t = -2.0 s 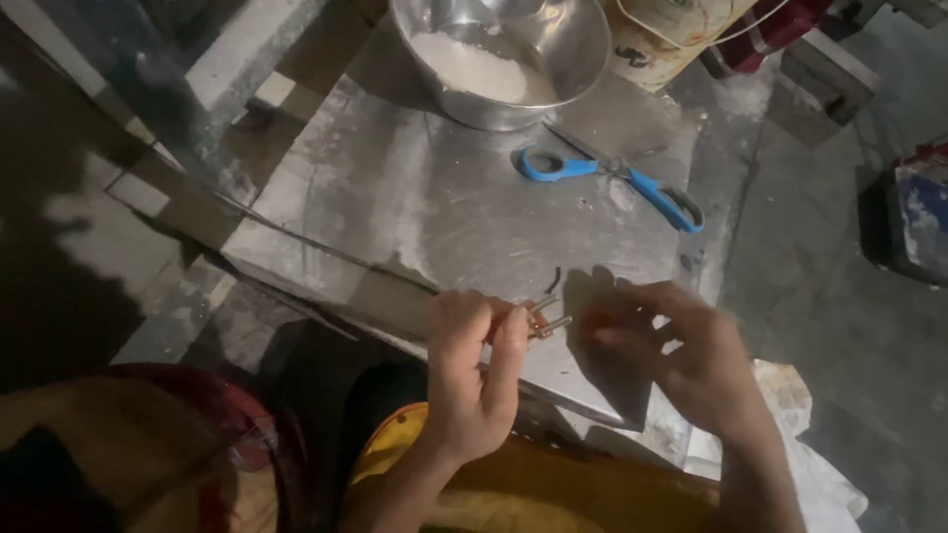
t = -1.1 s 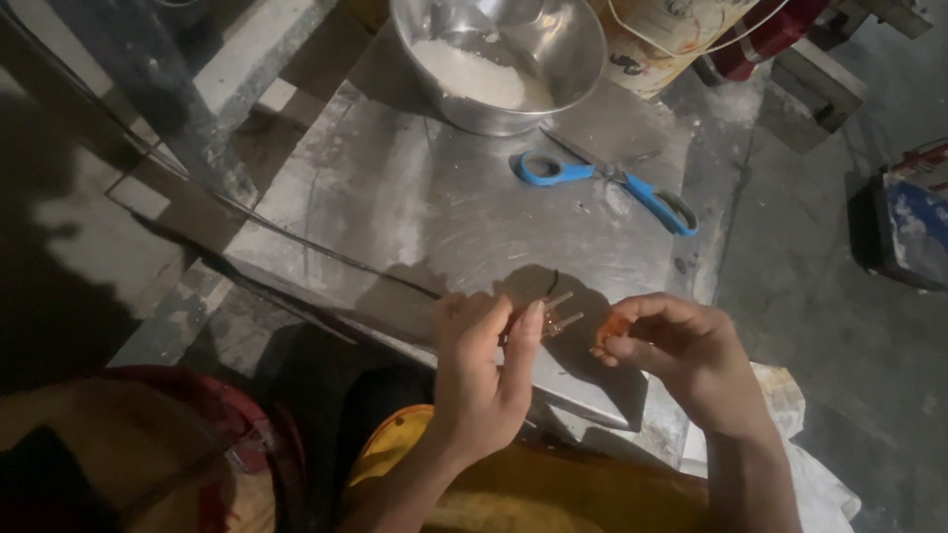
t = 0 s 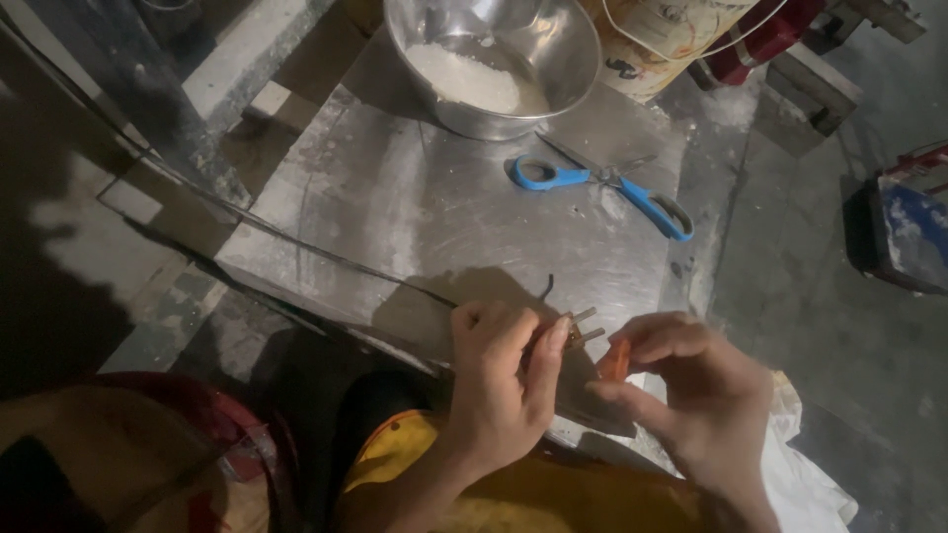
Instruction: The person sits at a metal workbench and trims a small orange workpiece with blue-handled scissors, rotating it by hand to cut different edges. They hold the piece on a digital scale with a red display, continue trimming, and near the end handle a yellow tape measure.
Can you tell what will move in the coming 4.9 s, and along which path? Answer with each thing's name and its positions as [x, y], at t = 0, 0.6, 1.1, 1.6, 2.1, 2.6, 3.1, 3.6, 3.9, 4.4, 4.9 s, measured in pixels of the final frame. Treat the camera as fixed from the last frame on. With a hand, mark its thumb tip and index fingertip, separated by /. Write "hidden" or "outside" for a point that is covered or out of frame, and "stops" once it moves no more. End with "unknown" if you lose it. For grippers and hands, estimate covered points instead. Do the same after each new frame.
two-pin plug with black cord: [572, 333] [571, 334] [577, 342] [578, 343] [586, 353] [588, 377] [582, 382] [573, 382] [570, 384] [557, 377] [556, 369]
orange plug cover: [615, 361] [602, 362] [643, 358] [639, 381] [643, 362] [605, 383] [593, 389] [584, 385] [583, 384] [577, 373] [583, 363]
left hand: [560, 332]/[557, 340] [562, 334]/[558, 340] [561, 343]/[560, 360] [566, 342]/[568, 351] [580, 348]/[573, 357] [587, 365]/[572, 382] [578, 374]/[566, 395] [573, 368]/[557, 391] [557, 377]/[551, 386] [520, 385]/[518, 396] [501, 431]/[515, 416]
right hand: [606, 395]/[631, 358] [582, 394]/[610, 340] [620, 385]/[658, 335] [628, 387]/[651, 358] [641, 395]/[651, 350] [608, 396]/[622, 356] [595, 402]/[609, 363] [583, 407]/[604, 363] [594, 401]/[598, 353] [582, 401]/[586, 347] [595, 383]/[591, 337]

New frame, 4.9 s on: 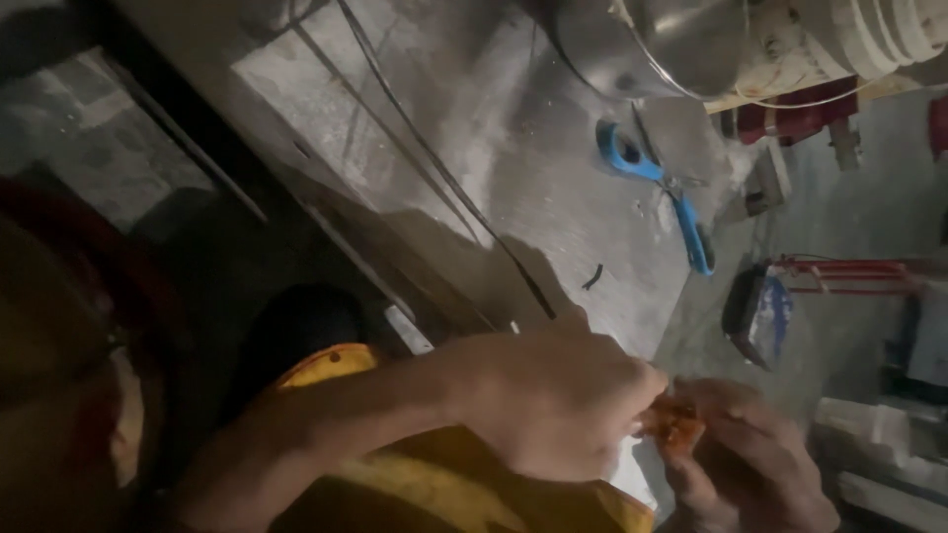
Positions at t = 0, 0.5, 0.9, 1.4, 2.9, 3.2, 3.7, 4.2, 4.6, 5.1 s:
two-pin plug with black cord: [665, 423] hidden hidden hidden hidden hidden [663, 407] [647, 404] stops
orange plug cover: [680, 431] [696, 432] hidden hidden hidden [670, 384] [664, 403] [642, 395] [645, 392] [649, 391]
left hand: [595, 446]/[598, 434] [641, 479]/[587, 484] [663, 484]/[592, 481] [659, 494]/[591, 485] [643, 457]/[607, 439] [614, 417]/[603, 402] [682, 450]/[653, 426] [660, 425]/[653, 402] [644, 408]/[647, 389] [675, 399]/[653, 393]
right hand: [675, 452]/[702, 415] [667, 461]/[699, 423] [678, 459]/[712, 414] [683, 455]/[713, 424] [659, 423]/[671, 405] [643, 406]/[664, 394] [653, 429]/[675, 414] [621, 430]/[648, 393] [637, 426]/[661, 406] [620, 413]/[649, 397]

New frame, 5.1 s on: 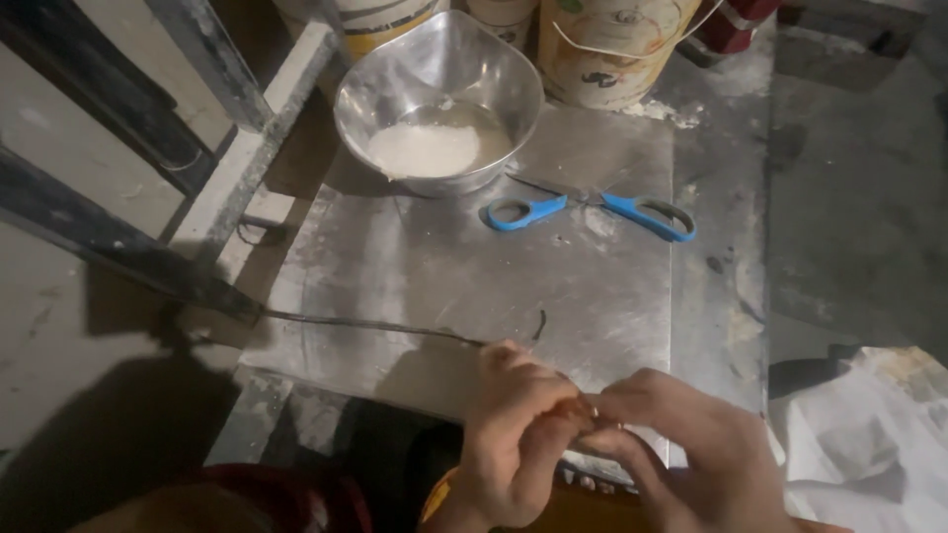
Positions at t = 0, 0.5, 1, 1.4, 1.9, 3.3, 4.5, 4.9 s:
two-pin plug with black cord: [585, 417] [582, 408] [572, 376] [512, 333] [542, 339] [561, 358] [596, 363] [590, 368]
orange plug cover: [575, 412] [570, 403] [563, 372] [518, 344] [542, 349] [554, 368] [588, 373] [586, 379]
left hand: [565, 413]/[574, 413] [565, 408]/[571, 399] [562, 371]/[570, 369] [491, 324]/[520, 327] [519, 331]/[550, 337] [539, 336]/[562, 354] [563, 360]/[564, 357] [563, 357]/[572, 368]
right hand: [593, 443]/[598, 407] [595, 437]/[595, 402] [586, 397]/[592, 382] [592, 367]/[593, 354] [579, 382]/[581, 359] [592, 406]/[574, 324] [606, 383]/[597, 350] [607, 370]/[578, 363]

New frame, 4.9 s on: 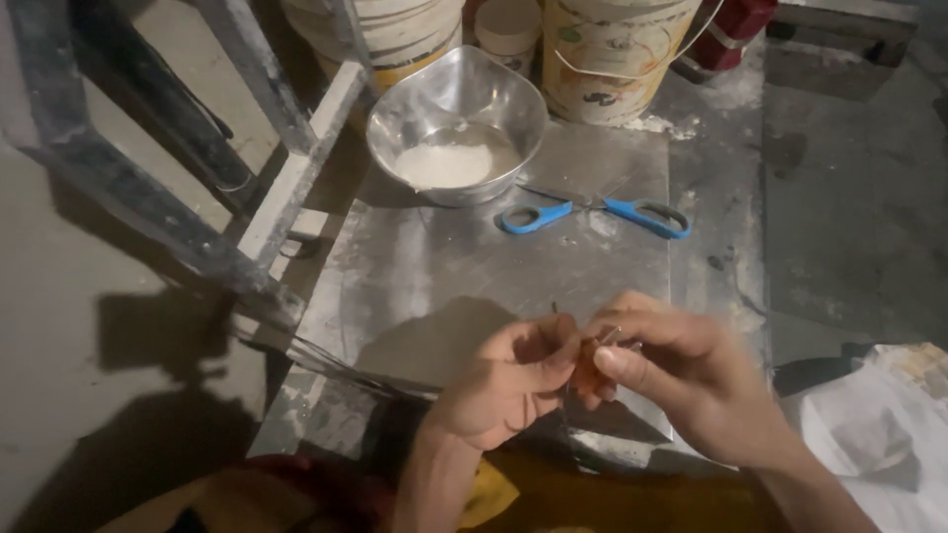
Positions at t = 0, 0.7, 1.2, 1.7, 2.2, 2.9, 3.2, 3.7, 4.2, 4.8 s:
two-pin plug with black cord: [594, 363] [601, 370] [602, 384] [596, 344] [588, 349] [600, 337] [600, 337] [593, 338] [584, 347] [575, 369]
orange plug cover: [591, 373] [601, 382] [585, 375] [593, 343] [587, 351] [602, 340] [602, 340] [596, 341] [581, 348] [566, 366]
left hand: [570, 354]/[579, 365] [574, 357]/[595, 357] [598, 403]/[591, 368] [590, 366]/[569, 335] [578, 370]/[565, 329] [566, 366]/[563, 324] [560, 365]/[569, 323] [555, 365]/[569, 317] [582, 375]/[562, 320] [554, 380]/[554, 349]
right hand: [608, 362]/[583, 358] [612, 350]/[595, 381] [623, 405]/[598, 381] [622, 355]/[608, 322] [609, 362]/[589, 325] [624, 342]/[602, 320] [620, 345]/[600, 323] [616, 342]/[595, 319] [602, 358]/[589, 333] [588, 404]/[591, 367]

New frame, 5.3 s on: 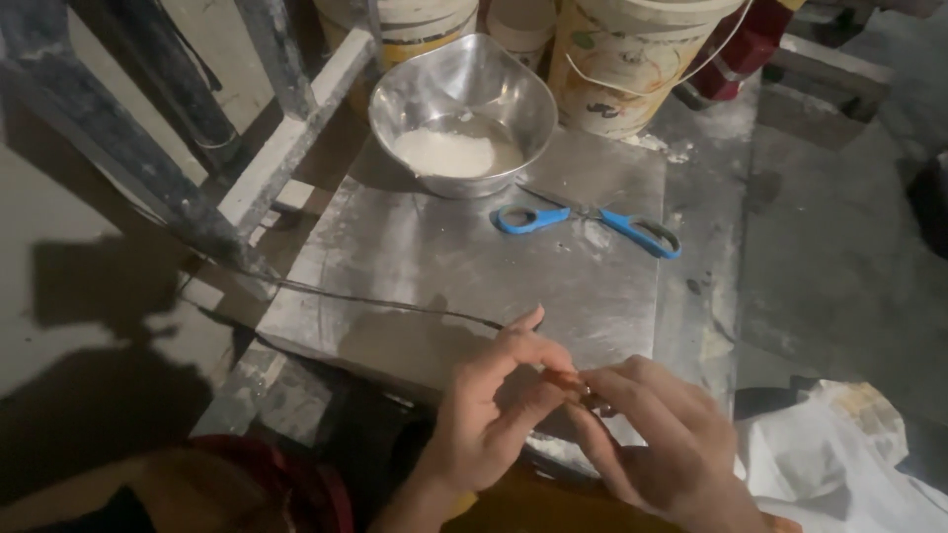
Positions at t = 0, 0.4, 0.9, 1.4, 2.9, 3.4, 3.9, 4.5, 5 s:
two-pin plug with black cord: [581, 392] [565, 365] [551, 357] [439, 316] hidden hidden hidden hidden hidden
orange plug cover: [567, 385] [557, 362] [545, 357] [442, 319] hidden hidden hidden hidden hidden
left hand: [560, 384]/[561, 374] [555, 367]/[563, 351] [538, 361]/[547, 346] [433, 325]/[442, 304] unknown
right hand: [571, 405]/[581, 375] [580, 389]/[582, 363] [565, 397]/[571, 367] [620, 278]/[625, 250] unknown

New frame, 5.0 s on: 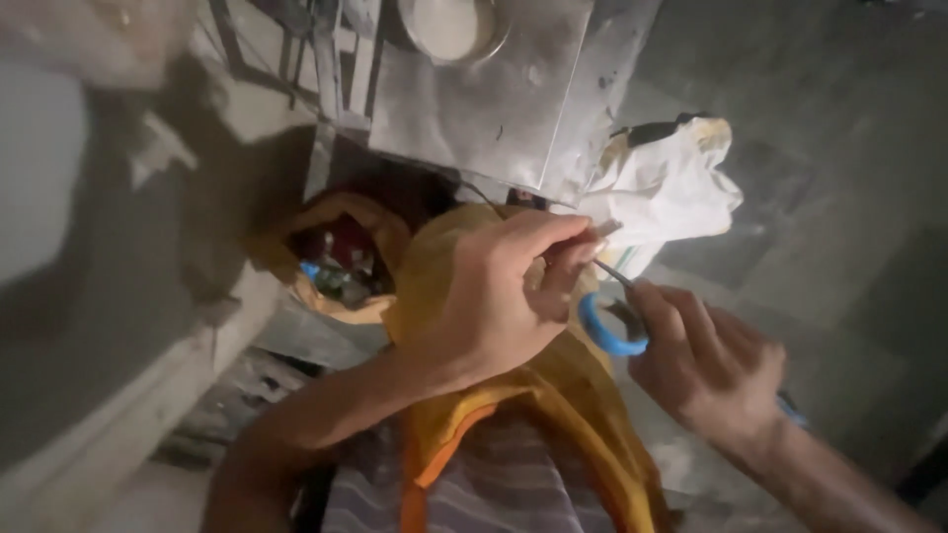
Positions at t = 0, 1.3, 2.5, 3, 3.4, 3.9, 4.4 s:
two-pin plug with black cord: [590, 243] [700, 257] [686, 232] [676, 211] [717, 265] [696, 269] [695, 254]
orange plug cover: hidden [690, 256] hidden hidden [716, 278] [692, 280] [694, 263]
blue-handled scissors: [634, 308] [710, 377] [663, 323] [729, 343] [726, 377] [703, 369] [804, 309]
left hand: [589, 244]/[589, 221] [703, 268]/[695, 244] [691, 240]/[683, 211] [674, 220]/[666, 193] [714, 257]/[690, 252] [702, 261]/[702, 231] [689, 263]/[693, 241]
right hand: [626, 310]/[641, 290] [706, 383]/[726, 337] [645, 345]/[667, 302] [679, 322]/[668, 305] [706, 406]/[724, 333] [692, 409]/[718, 333] [694, 289]/[704, 267]

